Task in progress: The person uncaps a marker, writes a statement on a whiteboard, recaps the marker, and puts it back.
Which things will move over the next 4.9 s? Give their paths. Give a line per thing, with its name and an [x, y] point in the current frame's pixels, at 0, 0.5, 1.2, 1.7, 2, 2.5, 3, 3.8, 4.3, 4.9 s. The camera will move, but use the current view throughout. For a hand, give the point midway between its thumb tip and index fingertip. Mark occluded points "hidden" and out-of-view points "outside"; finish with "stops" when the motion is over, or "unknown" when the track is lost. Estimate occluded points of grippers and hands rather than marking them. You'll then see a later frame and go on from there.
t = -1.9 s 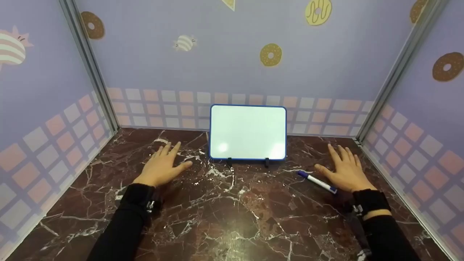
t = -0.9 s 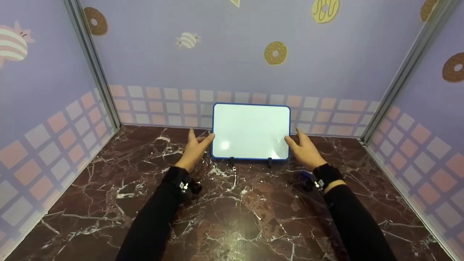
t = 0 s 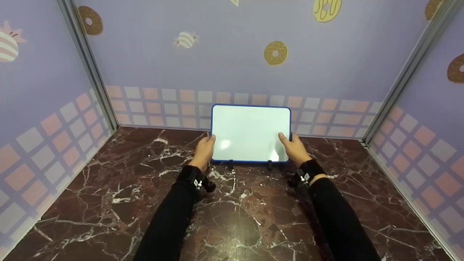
blue-framed whiteboard: [251, 133] [251, 133] [251, 137] [251, 142] [251, 144] [251, 150] [252, 154] [252, 159] [253, 162] [253, 166]
left hand: [210, 133] [209, 135] [211, 139] [211, 144] [210, 147] [210, 152] [210, 156] [210, 161] [210, 164] [209, 169]
right hand: [281, 130] [281, 136] [280, 138] [281, 144] [282, 148] [283, 153] [285, 157] [284, 161] [286, 165] [287, 169]

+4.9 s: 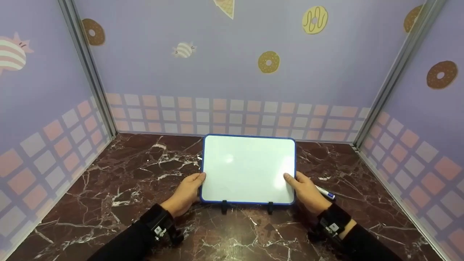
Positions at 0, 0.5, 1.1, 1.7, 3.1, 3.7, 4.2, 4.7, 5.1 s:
white and blue marker: [321, 191] [321, 191] [321, 191] [321, 191] [314, 187] [316, 165] [310, 157] [296, 150] [288, 149]
blue marker cap: hidden hidden hidden [302, 179] [301, 180] [307, 153] [303, 142] [288, 138] [278, 136]
left hand: [206, 173] [206, 175] [206, 176] [207, 176] [207, 176] [206, 175] [203, 172] [195, 146] [216, 139]
right hand: [281, 172] [281, 173] [289, 169] [305, 167] [310, 185] [312, 164] [307, 154] [293, 150] [283, 149]

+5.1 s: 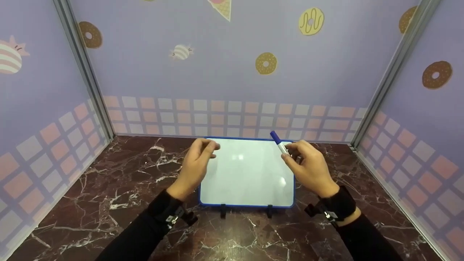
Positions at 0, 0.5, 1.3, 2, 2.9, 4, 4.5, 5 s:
white and blue marker: [284, 150] [268, 154] [260, 168] [258, 172] stops
blue marker cap: [276, 137] [257, 142] [245, 158] [241, 163] [240, 168] [248, 172] stops
left hand: [213, 141] [235, 140] [246, 156] [245, 165] [246, 169] [243, 170] stops
right hand: [281, 150] [265, 153] [257, 166] [255, 170] [252, 170] [254, 173] stops

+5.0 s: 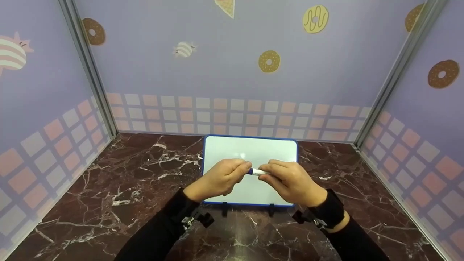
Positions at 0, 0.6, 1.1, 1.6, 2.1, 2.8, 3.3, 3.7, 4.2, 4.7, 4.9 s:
white and blue marker: [260, 173] [260, 174] [261, 169] [280, 158] [279, 157] [275, 160] [264, 168] [257, 171] [249, 173] [242, 175] [240, 174]
blue marker cap: [250, 171] [250, 173] [242, 167] [219, 156] [204, 157] [181, 168] [172, 173] [167, 175] stops
left hand: [243, 170] [242, 173] [234, 163] [213, 155] [205, 158] [181, 167] [171, 173] [166, 174] [164, 176] [168, 166] [169, 153]
right hand: [256, 172] [256, 174] [263, 167] [276, 160] [275, 158] [270, 160] [259, 168] [252, 171] [245, 173] [238, 175] [236, 175]

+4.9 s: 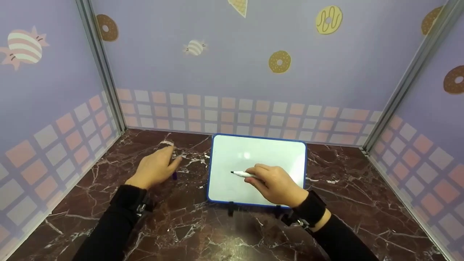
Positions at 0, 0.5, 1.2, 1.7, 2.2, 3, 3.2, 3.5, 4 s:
white and blue marker: [248, 175] [243, 176] [247, 176] [247, 177] [252, 170] [266, 176] stops
left hand: [177, 151] [209, 153] [238, 173] [238, 174] [236, 167] [245, 172] stops

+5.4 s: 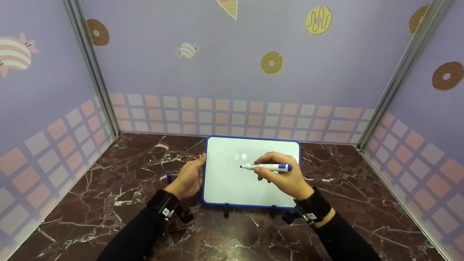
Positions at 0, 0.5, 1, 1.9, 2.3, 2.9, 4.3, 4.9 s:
blue-framed whiteboard: [252, 172] [257, 173] [261, 175] stops
white and blue marker: [267, 167] [266, 167] [257, 170] [240, 164] [240, 165] [239, 166] [239, 168] [240, 171]
left hand: [208, 153] [214, 155] [219, 158] stops
right hand: [253, 165] [252, 165] [243, 167] [228, 161] [227, 162] [227, 162] [228, 165] [228, 167]

